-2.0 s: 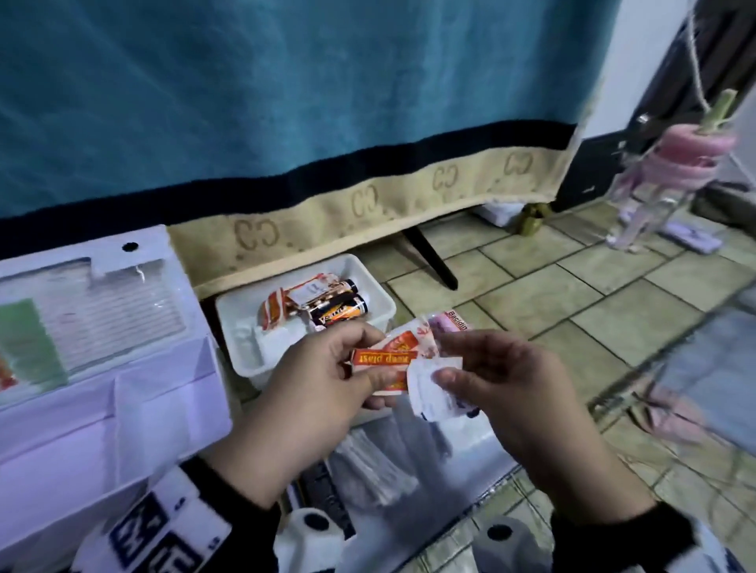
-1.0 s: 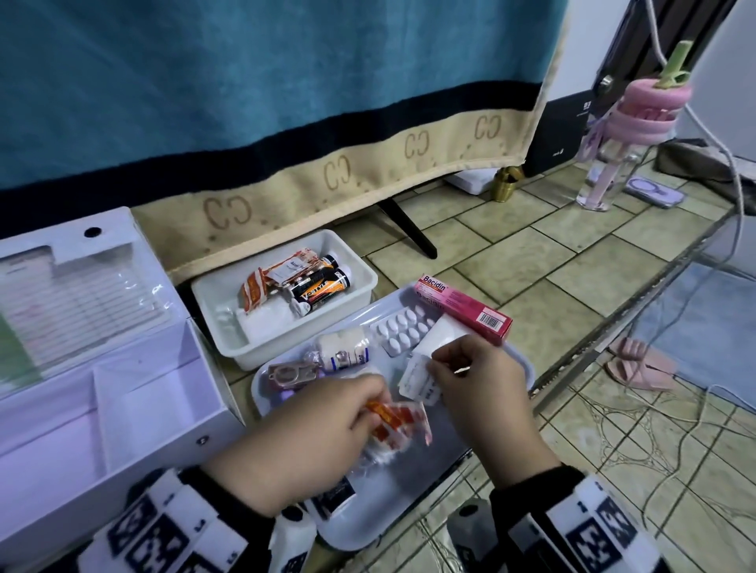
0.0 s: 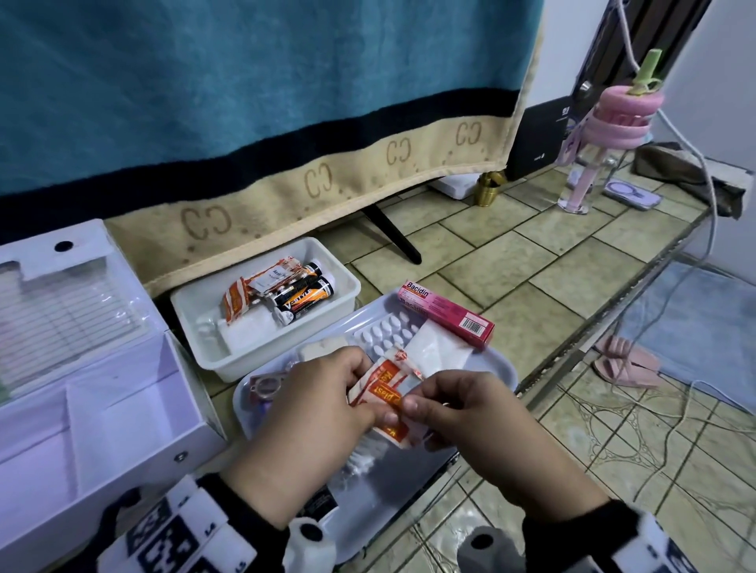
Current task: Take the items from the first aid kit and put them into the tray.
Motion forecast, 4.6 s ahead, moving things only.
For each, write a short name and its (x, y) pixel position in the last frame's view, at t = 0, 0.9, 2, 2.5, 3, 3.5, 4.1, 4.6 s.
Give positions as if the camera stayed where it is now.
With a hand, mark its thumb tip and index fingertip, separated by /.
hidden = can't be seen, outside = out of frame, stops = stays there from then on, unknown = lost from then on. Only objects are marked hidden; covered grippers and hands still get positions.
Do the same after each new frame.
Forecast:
bunch of orange plasters: (389, 392) (373, 396) hidden hidden hidden hidden (406, 425) (406, 425)
orange wrapped plaster: outside outside outside outside outside outside (273, 355) (344, 379)
orange wrapped plaster: hidden hidden outside outside outside outside (393, 355) (399, 412)
left hand: (398, 415)/(377, 393) (362, 392)/(353, 416) (50, 422)/(34, 440) outside outside outside (218, 341)/(195, 322) (320, 368)/(311, 371)
right hand: (397, 409)/(403, 417) (416, 409)/(419, 402) (178, 373)/(176, 377) outside outside outside (395, 333)/(414, 321) (412, 401)/(433, 408)

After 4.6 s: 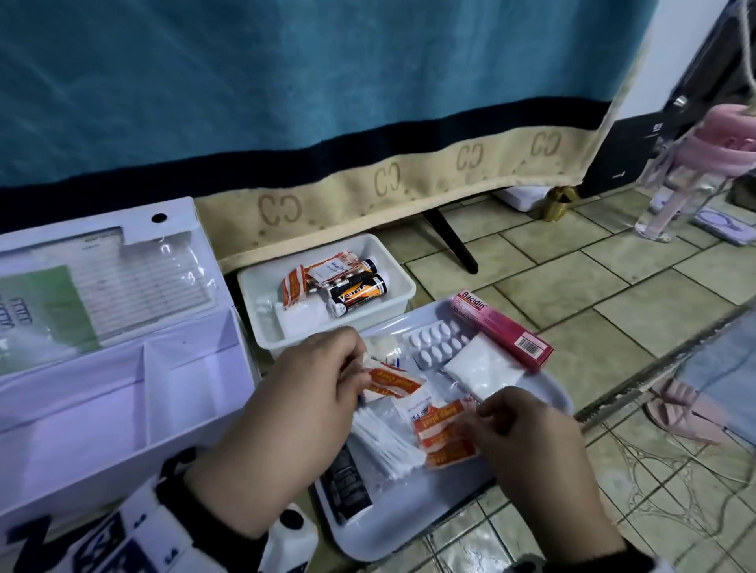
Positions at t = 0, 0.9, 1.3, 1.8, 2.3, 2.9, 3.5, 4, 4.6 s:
green first aid guide: (38, 319) (38, 319) (38, 319) (38, 319) (22, 332) outside (285, 284) (354, 323) (387, 346)
white printed contents sheet: (128, 284) (128, 284) (128, 284) (128, 284) (98, 282) outside (550, 235) (539, 300) (533, 299)
left hand: (373, 366)/(365, 368) (395, 385)/(389, 377) (228, 367)/(217, 367) outside outside outside (238, 287)/(230, 294) (344, 338)/(348, 339) (377, 363)/(388, 365)
right hand: (456, 414)/(478, 425) (451, 417)/(460, 417) (309, 331)/(330, 348) (119, 280)/(108, 218) (97, 245)/(98, 229) (68, 148)/(63, 148) (580, 235)/(584, 219) (563, 292)/(553, 282) (543, 288)/(531, 276)

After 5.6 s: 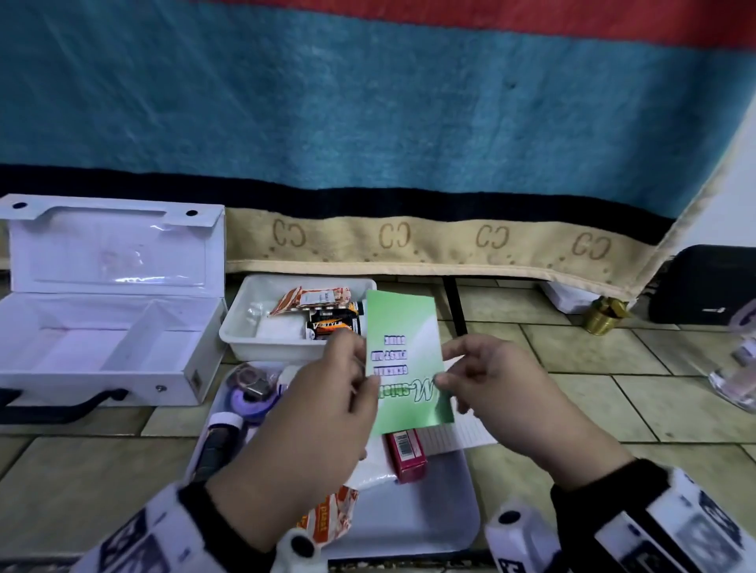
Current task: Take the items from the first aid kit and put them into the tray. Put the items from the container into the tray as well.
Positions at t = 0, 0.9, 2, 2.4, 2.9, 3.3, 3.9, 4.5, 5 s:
green first aid guide: (405, 362) (406, 416) stops
orange wrapped plaster: hidden hidden (322, 305) (327, 293) (344, 265) (345, 429) (302, 454) stops
orange wrapped plaster: (287, 302) (287, 302) (287, 302) (287, 302) (287, 302) (287, 302) (287, 302) (273, 324) (298, 405)
left hand: (384, 372)/(382, 364) (190, 366)/(175, 372) (210, 377)/(166, 387) (211, 379)/(164, 386) (203, 375)/(163, 389) (211, 376)/(165, 389) stops
right hand: (430, 375)/(432, 368) (413, 342)/(428, 332) (339, 299)/(329, 299) (345, 288)/(340, 292) (361, 261)/(351, 257) (364, 447)/(343, 442) (260, 422)/(285, 412) (283, 310)/(266, 312) (278, 391)/(261, 402)

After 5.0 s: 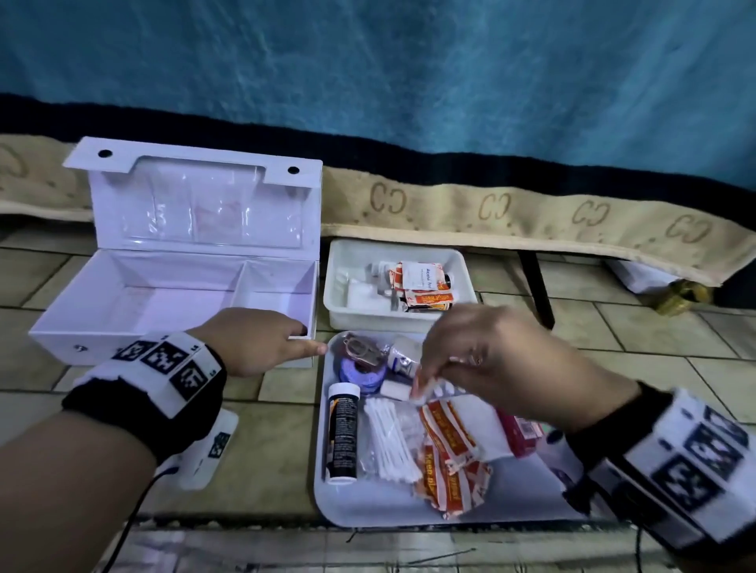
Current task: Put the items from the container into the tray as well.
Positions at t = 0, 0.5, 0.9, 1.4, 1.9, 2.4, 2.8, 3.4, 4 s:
orange wrapped plaster: (431, 380) (428, 426) (428, 426) (428, 426) (428, 426) (428, 426) (428, 426) hidden hidden
white alcohol pad packet: (421, 276) (421, 276) (415, 276) (435, 259) (471, 374) (465, 374) stops
orange wrapped plaster: (428, 299) (428, 299) (428, 299) (428, 299) (428, 299) (428, 299) (404, 300) (408, 409) (413, 408)
right hand: (431, 370)/(419, 381) (459, 398)/(427, 414) (431, 281)/(413, 266) (441, 254)/(430, 256) (477, 376)/(463, 384) (424, 291)/(426, 291) (417, 290)/(419, 294) (422, 391)/(420, 398) (417, 290)/(417, 279)

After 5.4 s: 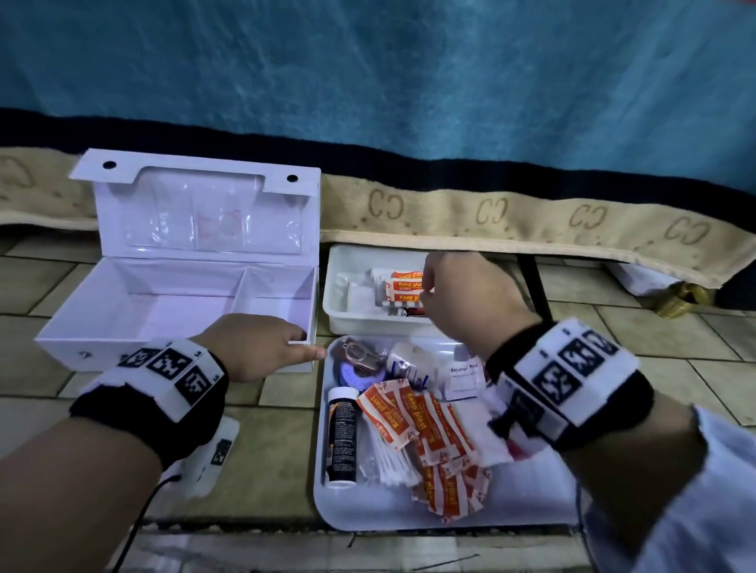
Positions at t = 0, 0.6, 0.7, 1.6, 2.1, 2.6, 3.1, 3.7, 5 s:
orange wrapped plaster: (406, 281) (402, 291) (408, 292) (405, 399) (415, 401) (415, 401) (415, 401) hidden hidden
orange wrapped plaster: (406, 294) (406, 294) (406, 294) (406, 294) (406, 294) (407, 282) (428, 269) (406, 403) (400, 409)
right hand: (433, 288)/(424, 280) (417, 286)/(410, 284) (414, 282)/(412, 282) (418, 392)/(412, 385) (438, 285)/(416, 268) (439, 280)/(432, 287) (455, 264)/(439, 268) (427, 400)/(422, 398) (415, 299)/(408, 281)

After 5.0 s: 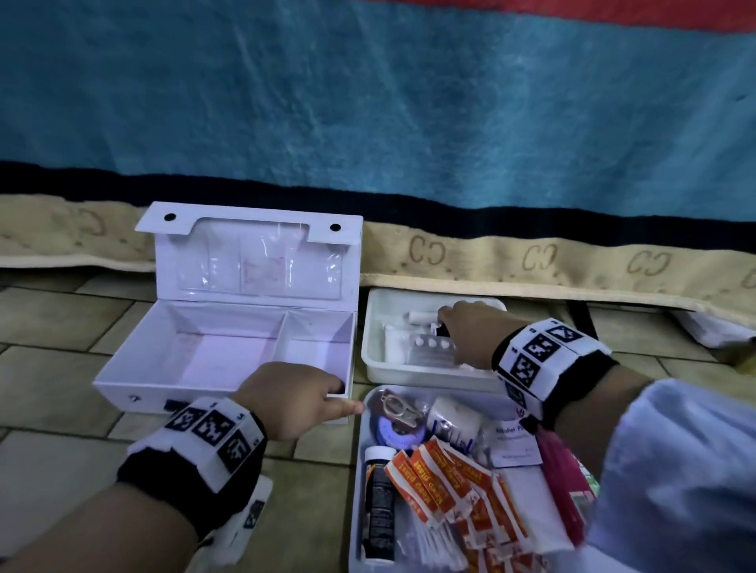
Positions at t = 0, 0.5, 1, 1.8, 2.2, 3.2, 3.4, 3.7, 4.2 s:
blister pack of round pills: (430, 348) (430, 343) (435, 338) (648, 429) (632, 471) (635, 478) (636, 479) (636, 479) hidden
black and orange tube: (485, 347) (485, 347) (485, 347) (485, 347) (485, 347) (490, 333) (600, 352) (577, 429) (566, 420)
left hand: (362, 402)/(315, 407) (364, 404)/(314, 406) (362, 401)/(313, 406) (379, 419)/(319, 415) (379, 409)/(317, 412) (362, 399)/(314, 409) (374, 407)/(314, 410) (382, 410)/(322, 415) (363, 399)/(319, 409)
right hand: (456, 347)/(449, 327) (461, 334)/(452, 338) (459, 325)/(460, 334) (663, 430)/(670, 431) (591, 421)/(625, 428) (497, 333)/(498, 320) (597, 350)/(611, 354) (587, 429)/(595, 437) (492, 345)/(485, 352)

